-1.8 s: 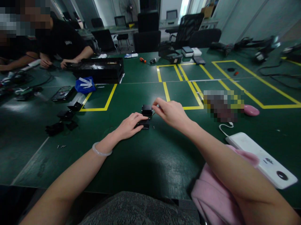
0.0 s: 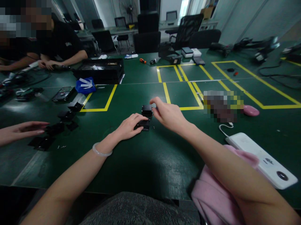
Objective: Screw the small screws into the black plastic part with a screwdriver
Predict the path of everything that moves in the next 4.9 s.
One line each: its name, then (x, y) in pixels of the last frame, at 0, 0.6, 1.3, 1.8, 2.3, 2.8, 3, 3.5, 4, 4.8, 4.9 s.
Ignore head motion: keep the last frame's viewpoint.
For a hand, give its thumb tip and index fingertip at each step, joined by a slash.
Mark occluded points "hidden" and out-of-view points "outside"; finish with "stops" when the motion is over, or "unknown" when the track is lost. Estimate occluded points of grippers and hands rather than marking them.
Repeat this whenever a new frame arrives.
small screwdriver: (153, 111) (153, 112) (153, 112) (153, 111) (154, 111) (153, 110) (153, 110) (153, 111) (160, 110) (165, 109) (164, 107)
left hand: (142, 126)/(147, 120) (141, 127)/(146, 120) (142, 124)/(146, 120) (142, 122)/(146, 119) (148, 122)/(147, 120) (148, 119)/(147, 118) (148, 118)/(147, 118) (148, 117)/(149, 115) (155, 120)/(153, 119) (156, 123)/(155, 123) (150, 116)/(151, 118)
right hand: (153, 107)/(150, 103) (151, 108)/(151, 107) (151, 108)/(150, 106) (150, 107)/(149, 105) (152, 106)/(151, 105) (150, 107)/(149, 106) (151, 107)/(149, 104) (151, 107)/(150, 104) (159, 100)/(155, 97) (165, 100)/(160, 99) (163, 99)/(160, 100)

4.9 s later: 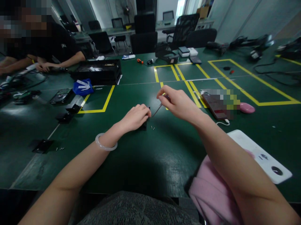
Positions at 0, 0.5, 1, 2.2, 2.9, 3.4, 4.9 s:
small screwdriver: (160, 106) (150, 115) (153, 112) (157, 101) (152, 112) (151, 112) (148, 116)
left hand: (148, 116)/(149, 117) (135, 117)/(140, 117) (132, 119)/(137, 117) (134, 126)/(142, 121) (141, 127)/(144, 117) stops
right hand: (160, 98)/(157, 99) (146, 115)/(149, 119) (148, 111)/(150, 115) (157, 100)/(156, 101) (147, 106)/(151, 108) (147, 107)/(149, 109) (145, 113)/(147, 113)

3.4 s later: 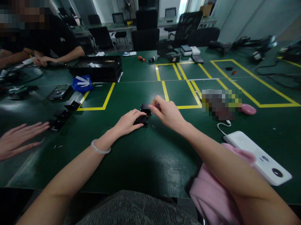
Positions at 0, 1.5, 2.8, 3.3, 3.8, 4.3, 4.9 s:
right hand: (148, 106)/(151, 108) (146, 112)/(148, 112) (148, 108)/(148, 108) (146, 109)/(148, 109) (149, 108)/(149, 108) (150, 107)/(150, 107) (152, 105)/(150, 104)

